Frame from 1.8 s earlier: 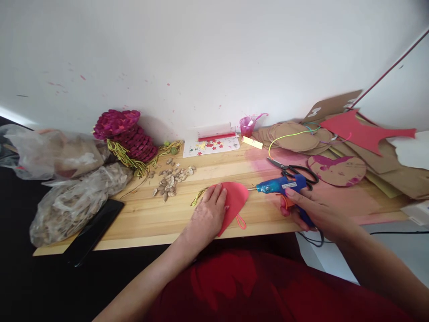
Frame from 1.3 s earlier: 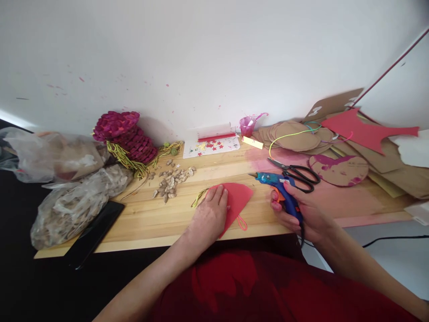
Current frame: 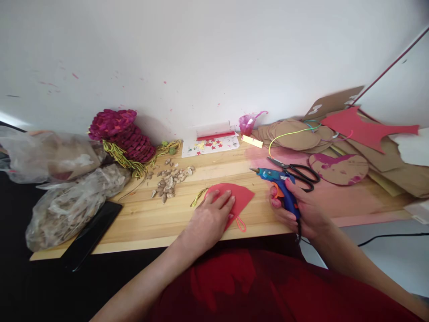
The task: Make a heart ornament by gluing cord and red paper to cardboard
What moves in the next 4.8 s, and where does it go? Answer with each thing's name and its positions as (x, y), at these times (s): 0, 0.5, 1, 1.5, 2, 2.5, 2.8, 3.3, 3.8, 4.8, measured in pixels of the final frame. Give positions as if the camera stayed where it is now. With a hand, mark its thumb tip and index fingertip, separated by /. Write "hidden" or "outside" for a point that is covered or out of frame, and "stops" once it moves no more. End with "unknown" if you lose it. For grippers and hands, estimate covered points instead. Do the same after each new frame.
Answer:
blue hot glue gun: (281, 182) (277, 182) (284, 182) (274, 178) (276, 176) (280, 178) (264, 178) (250, 179) (248, 179) (266, 190)
left hand: (231, 214)/(235, 200) (229, 214)/(232, 194) (235, 214)/(228, 190) (233, 217)/(240, 201) (229, 192)/(239, 184) (237, 193)/(245, 196) (228, 205)/(235, 203) (228, 206)/(233, 207) (228, 206)/(234, 207) (228, 204)/(233, 203)
right hand: (283, 179)/(274, 194) (277, 179)/(269, 188) (283, 180)/(269, 181) (273, 176)/(261, 176) (279, 175)/(267, 179) (281, 176)/(270, 185) (259, 182)/(262, 198) (248, 184)/(255, 195) (245, 184)/(254, 196) (262, 197)/(271, 207)

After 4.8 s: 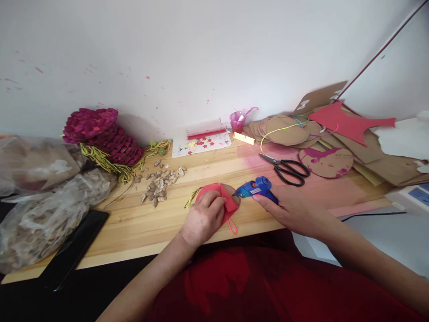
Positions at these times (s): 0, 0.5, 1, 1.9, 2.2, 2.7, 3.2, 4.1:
blue hot glue gun: (259, 188) (268, 193) (274, 191) (274, 181) (272, 180) (263, 174) (258, 175) (246, 177)
left hand: (222, 204)/(227, 203) (223, 203)/(229, 198) (227, 204)/(230, 192) (235, 218)/(240, 197) (231, 224)/(241, 209) (232, 213)/(228, 190) (224, 201)/(231, 187) (227, 202)/(228, 199)
right hand: (256, 195)/(265, 205) (265, 203)/(271, 210) (270, 198)/(281, 212) (274, 178)/(269, 189) (272, 178)/(261, 180) (261, 172)/(253, 177) (257, 174)/(245, 177) (244, 183)/(254, 196)

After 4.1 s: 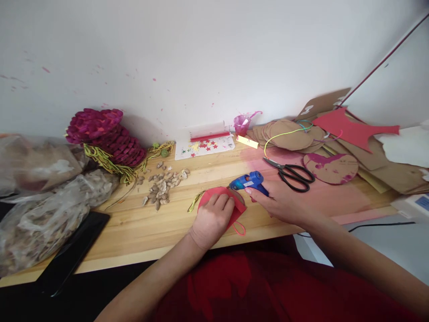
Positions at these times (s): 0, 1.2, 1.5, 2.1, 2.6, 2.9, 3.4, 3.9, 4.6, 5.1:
blue hot glue gun: (251, 182) (255, 182) (259, 184) (265, 188) (271, 192) (274, 196) (275, 200) (270, 192) (287, 182) (288, 181)
left hand: (231, 207)/(232, 203) (230, 208)/(233, 200) (230, 207)/(234, 200) (230, 206)/(234, 200) (230, 205)/(234, 201) (230, 205)/(234, 201) (230, 205)/(234, 201) (231, 207)/(235, 200) (238, 211)/(240, 195) (236, 215)/(233, 195)
right hand: (249, 188)/(259, 201) (254, 191)/(267, 203) (257, 193)/(270, 204) (262, 196)/(271, 204) (269, 201)/(275, 209) (270, 205)/(278, 214) (272, 209)/(282, 220) (266, 201)/(274, 211) (285, 179)/(279, 193) (289, 179)/(282, 195)

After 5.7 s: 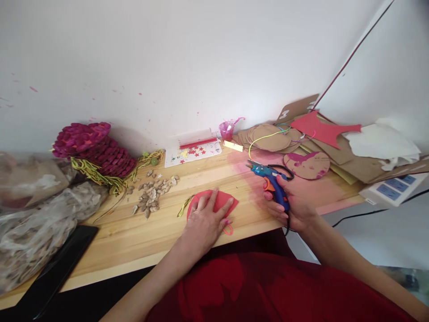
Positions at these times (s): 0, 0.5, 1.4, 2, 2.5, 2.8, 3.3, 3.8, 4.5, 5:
blue hot glue gun: (271, 177) (298, 178) (323, 175) (309, 177) stops
cardboard heart ornament with red paper and cord: (212, 208) (214, 208) (213, 208) (214, 207) (208, 210) (211, 211) (208, 210) (201, 207) (189, 159) (191, 163)
left hand: (228, 219)/(233, 200) (219, 215)/(219, 194) (220, 214)/(221, 196) (222, 217)/(228, 205) (224, 232)/(242, 228) (211, 236)/(211, 212) (196, 242)/(204, 232) (172, 183)/(177, 185) (189, 164)/(190, 158) (194, 167)/(192, 158)
right hand: (275, 176)/(268, 188) (305, 174)/(292, 187) (327, 185)/(322, 169) (321, 184)/(314, 171) (243, 221)/(231, 204) (209, 229)/(202, 203) (229, 230)/(227, 198) (223, 198)/(222, 193) (202, 171)/(206, 175) (210, 175)/(214, 183)

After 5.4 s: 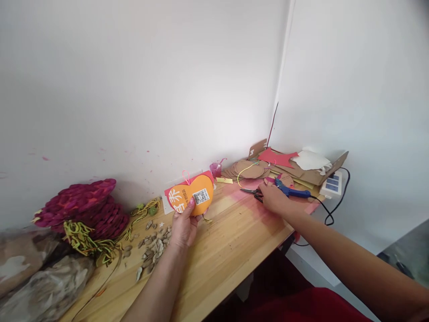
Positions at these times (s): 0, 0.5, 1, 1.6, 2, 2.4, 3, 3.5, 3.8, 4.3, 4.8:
cardboard heart ornament with red paper and cord: (191, 196) (179, 201) stops
black scissors: (255, 193) (256, 204) (219, 200) (207, 206) (209, 208) (209, 208) (209, 207) stops
left hand: (195, 199)/(190, 192) (183, 206)/(180, 202) (180, 205)/(181, 200) (182, 208)/(178, 202) (187, 209)/(181, 203) (189, 208)/(182, 203) (189, 207)/(182, 203) (190, 206)/(183, 201) (191, 206)/(183, 201) (187, 204)/(181, 202) (186, 206)/(179, 203)
right hand: (266, 195)/(260, 193) (259, 207)/(265, 205) (210, 204)/(218, 209) (200, 207)/(205, 213) (200, 208)/(205, 216) (202, 208)/(206, 218) (201, 209)/(207, 216) (202, 206)/(211, 213) stops

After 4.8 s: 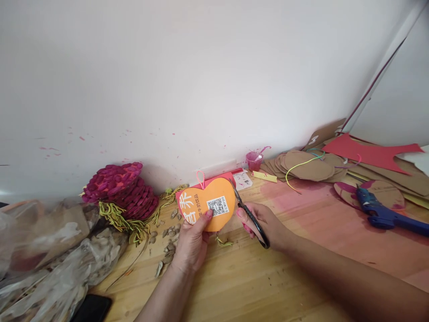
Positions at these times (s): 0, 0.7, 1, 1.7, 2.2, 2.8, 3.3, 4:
left hand: (213, 210)/(206, 201) (211, 209)/(205, 200) (210, 208)/(204, 200) (207, 207)/(198, 198) (205, 205)/(198, 198) (201, 203)/(188, 195) (202, 203)/(189, 195) (198, 202)/(185, 192)

